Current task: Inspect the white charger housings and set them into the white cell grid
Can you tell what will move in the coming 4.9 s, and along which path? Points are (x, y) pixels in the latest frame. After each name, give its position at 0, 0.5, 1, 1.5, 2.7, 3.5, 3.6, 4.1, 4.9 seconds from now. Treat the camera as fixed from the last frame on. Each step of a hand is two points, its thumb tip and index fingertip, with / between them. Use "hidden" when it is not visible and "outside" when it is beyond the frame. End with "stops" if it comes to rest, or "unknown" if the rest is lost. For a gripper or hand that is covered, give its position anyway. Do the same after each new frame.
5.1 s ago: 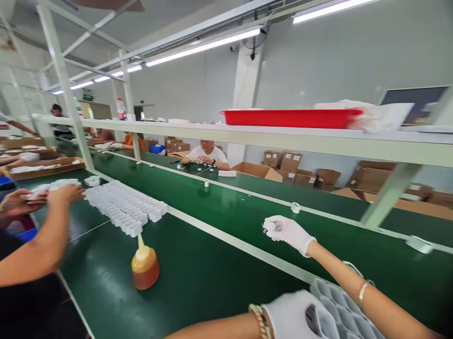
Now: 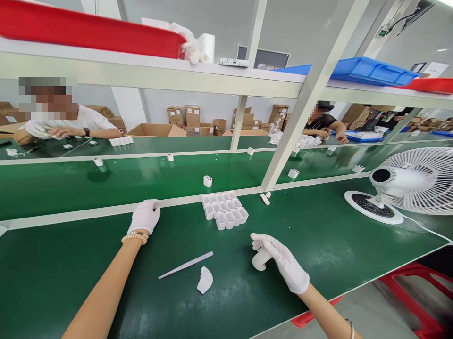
rounded white pad: (260, 260) (254, 267) (254, 267) (254, 267) (246, 269) (236, 250) (237, 250) (239, 253) (235, 246)
right hand: (266, 240)/(249, 237) (257, 248)/(243, 249) (252, 249)/(241, 249) (254, 245)/(245, 241) (233, 274)/(237, 275) (229, 218)/(235, 251) (229, 219)/(235, 251) (228, 224)/(239, 257) (223, 255)/(219, 251)

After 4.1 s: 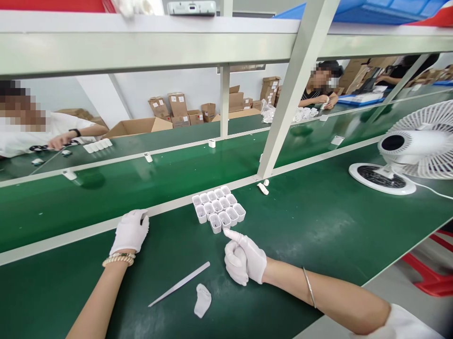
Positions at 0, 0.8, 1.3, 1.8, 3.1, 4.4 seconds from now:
rounded white pad: (239, 260) (235, 249) hidden hidden hidden hidden
right hand: (224, 227)/(240, 263) (222, 262)/(218, 256) (241, 292)/(229, 257) (264, 302)/(251, 262) (242, 319)/(219, 259) outside/(253, 270)

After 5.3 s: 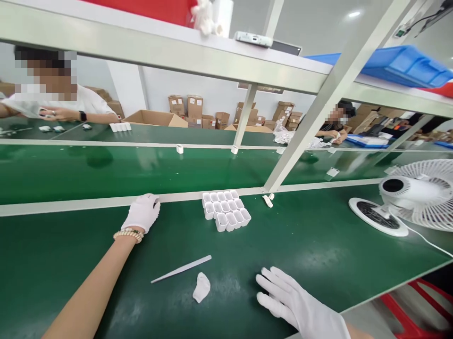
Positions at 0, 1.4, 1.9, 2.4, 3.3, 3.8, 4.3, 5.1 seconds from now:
white charger housing: (209, 211) (209, 211) (209, 211) (209, 211) (195, 213) stops
left hand: (157, 203)/(158, 200) (161, 205)/(164, 202) (159, 206)/(163, 202) (184, 210)/(185, 200) (199, 216)/(198, 224) (194, 216)/(194, 223) stops

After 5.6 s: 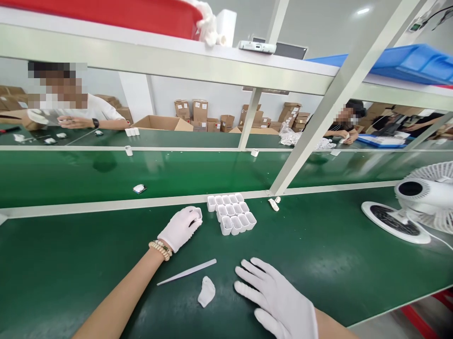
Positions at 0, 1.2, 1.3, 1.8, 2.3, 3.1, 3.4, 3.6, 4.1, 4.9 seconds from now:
white charger housing: (197, 216) (201, 217) (200, 217) (200, 220) (189, 206) (195, 185) (192, 187) (191, 193) (194, 195) (213, 187)
black and white charger insert: (139, 188) (139, 188) (139, 188) (139, 188) (170, 176) (214, 189) (211, 192) (209, 195) (207, 193) (202, 191)
left hand: (200, 220)/(199, 227) (208, 224)/(206, 228) (208, 224)/(206, 228) (209, 225)/(209, 224) (201, 216)/(199, 206) (182, 211)/(188, 193) (180, 212)/(190, 198) (183, 215)/(194, 205) (183, 214)/(189, 204) (185, 208)/(182, 196)
right hand: (256, 313)/(234, 290) (234, 303)/(218, 270) (227, 294)/(214, 263) (191, 197)/(190, 184) (186, 181)/(190, 180) (205, 220)/(193, 202) (206, 219)/(197, 208) (206, 218)/(196, 217) (200, 220)/(189, 191) (187, 224)/(184, 213)

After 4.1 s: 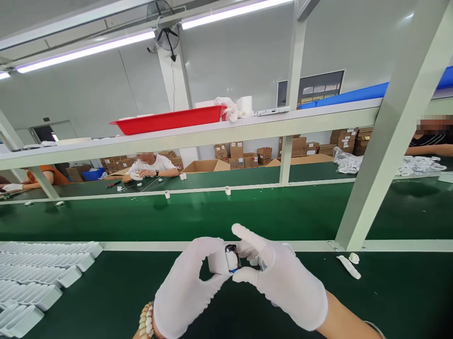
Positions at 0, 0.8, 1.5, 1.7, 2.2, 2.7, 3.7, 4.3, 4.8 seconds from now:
white charger housing: (219, 261) (240, 255) (226, 233) (222, 228) (229, 234) stops
black and white charger insert: (231, 259) (230, 250) hidden hidden hidden hidden hidden hidden hidden
left hand: (219, 266)/(225, 255) (223, 258)/(219, 243) (216, 234)/(208, 220) (216, 231)/(210, 217) (200, 245)/(194, 227) (212, 251)/(213, 236) (214, 254)/(216, 239) stops
right hand: (239, 275)/(226, 238) (225, 279)/(222, 263) outside outside outside outside unknown

